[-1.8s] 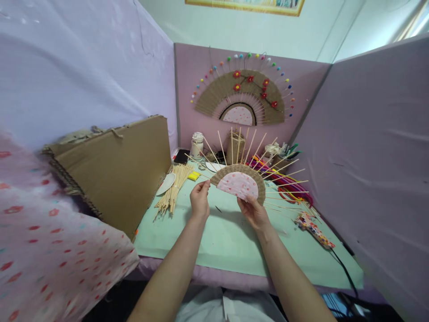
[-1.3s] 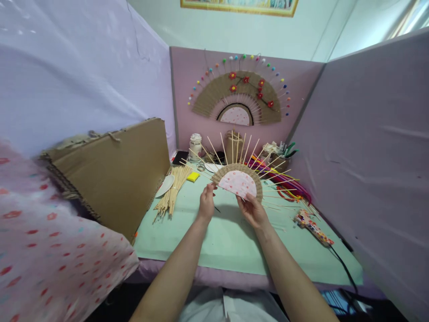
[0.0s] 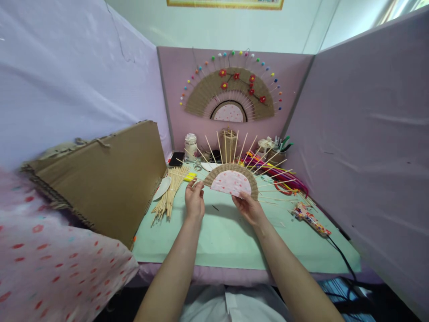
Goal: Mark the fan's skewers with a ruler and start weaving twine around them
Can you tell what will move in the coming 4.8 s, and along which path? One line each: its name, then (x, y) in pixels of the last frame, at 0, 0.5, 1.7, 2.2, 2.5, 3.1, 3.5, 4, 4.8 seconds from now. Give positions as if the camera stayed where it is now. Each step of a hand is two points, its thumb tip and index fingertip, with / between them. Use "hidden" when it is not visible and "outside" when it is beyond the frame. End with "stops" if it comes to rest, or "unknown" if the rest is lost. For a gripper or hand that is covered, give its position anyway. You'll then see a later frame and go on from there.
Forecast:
half-round cardboard fan with bare skewers: (232, 180) (231, 180) (229, 177) (224, 179) (226, 190) (228, 202) stops
small dark scrap: (215, 207) (215, 207) (215, 207) (215, 207) (218, 212) (224, 220) (229, 228) hidden hidden
left hand: (202, 180)/(197, 179) (203, 179)/(204, 177) (215, 185)/(215, 184) (211, 186)/(213, 185) (216, 194)/(217, 192) (215, 222)/(214, 218) (231, 225)/(233, 220) (224, 223)/(228, 227) (231, 227)/(230, 243)
right hand: (240, 192)/(242, 186) (238, 192)/(240, 186) (239, 190)/(238, 188) (233, 196)/(233, 199) (240, 209)/(238, 212) (244, 214)/(238, 213) (235, 229)/(227, 219) (243, 230)/(236, 224) (245, 215)/(242, 203)

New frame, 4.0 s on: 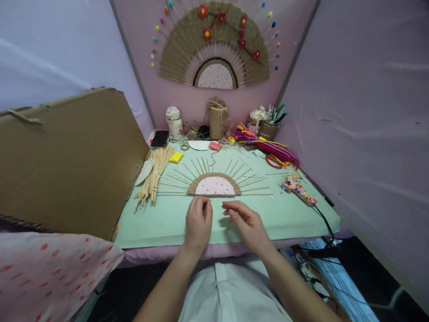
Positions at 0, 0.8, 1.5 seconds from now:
left hand: (211, 204)/(214, 207) (218, 208)/(217, 223) (202, 191)/(200, 190)
right hand: (230, 210)/(223, 204) (233, 194)/(230, 181) (232, 195)/(228, 181)

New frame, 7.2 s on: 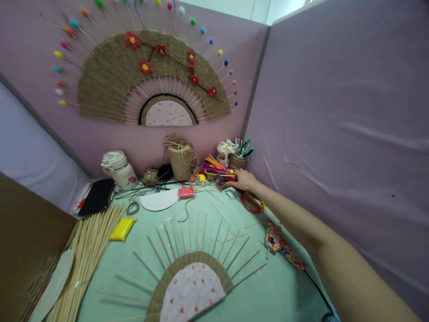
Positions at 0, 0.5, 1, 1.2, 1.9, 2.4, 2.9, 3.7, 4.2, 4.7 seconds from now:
clear plastic ruler: hidden (238, 149) (209, 246) (181, 313) (154, 265) (146, 272) (137, 279) (140, 244) (191, 240) (192, 240)
right hand: (229, 179)/(234, 172) (242, 141)/(244, 144) (231, 269)/(220, 272) outside (183, 298)/(175, 290) outside/(164, 287) outside/(155, 307) outside/(178, 264) (233, 230)/(233, 233) (237, 206)/(243, 215)

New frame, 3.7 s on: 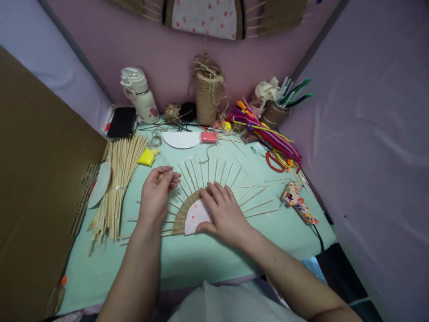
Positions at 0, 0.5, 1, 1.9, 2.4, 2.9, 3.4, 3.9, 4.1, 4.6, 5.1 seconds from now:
clear plastic ruler: (165, 167) (214, 174) (214, 175) (214, 177) (215, 184) (212, 182) (204, 172) (203, 171) (202, 166) (204, 168) (195, 155)
red pen: hidden hidden (278, 152) (216, 108) (273, 142) (238, 169) (229, 186) (235, 185) (236, 187) (237, 189) (225, 199)
left hand: (176, 170)/(172, 169) (215, 194)/(212, 188) unknown
right hand: (192, 231)/(197, 192) (260, 175)/(257, 178) (272, 152)/(274, 164) (214, 111)/(212, 108) (287, 129)/(285, 130) (230, 167)/(229, 165) (218, 182)/(216, 190) (220, 179)/(222, 183) (221, 179)/(222, 180) (222, 180)/(222, 181) (213, 191)/(212, 190)

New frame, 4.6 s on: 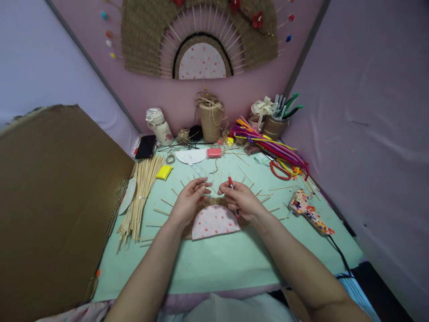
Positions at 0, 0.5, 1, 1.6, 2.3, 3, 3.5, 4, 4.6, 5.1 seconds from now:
clear plastic ruler: (206, 178) (197, 167) (196, 173) (203, 181) stops
red pen: (234, 195) (223, 203) (247, 187) (231, 171) (226, 178) (228, 177) (228, 177) (222, 173) (223, 178) (222, 178)
left hand: (208, 185)/(207, 179) (213, 178)/(213, 182) (201, 178)/(197, 181) (204, 188)/(203, 185) stops
right hand: (220, 187)/(222, 189) (211, 196)/(213, 197) (240, 169)/(238, 175) (224, 169)/(229, 172) (217, 178)/(218, 178) (218, 177)/(219, 178) (219, 177)/(220, 178) (215, 174)/(215, 176) (216, 178)/(214, 180) (216, 179)/(214, 181)

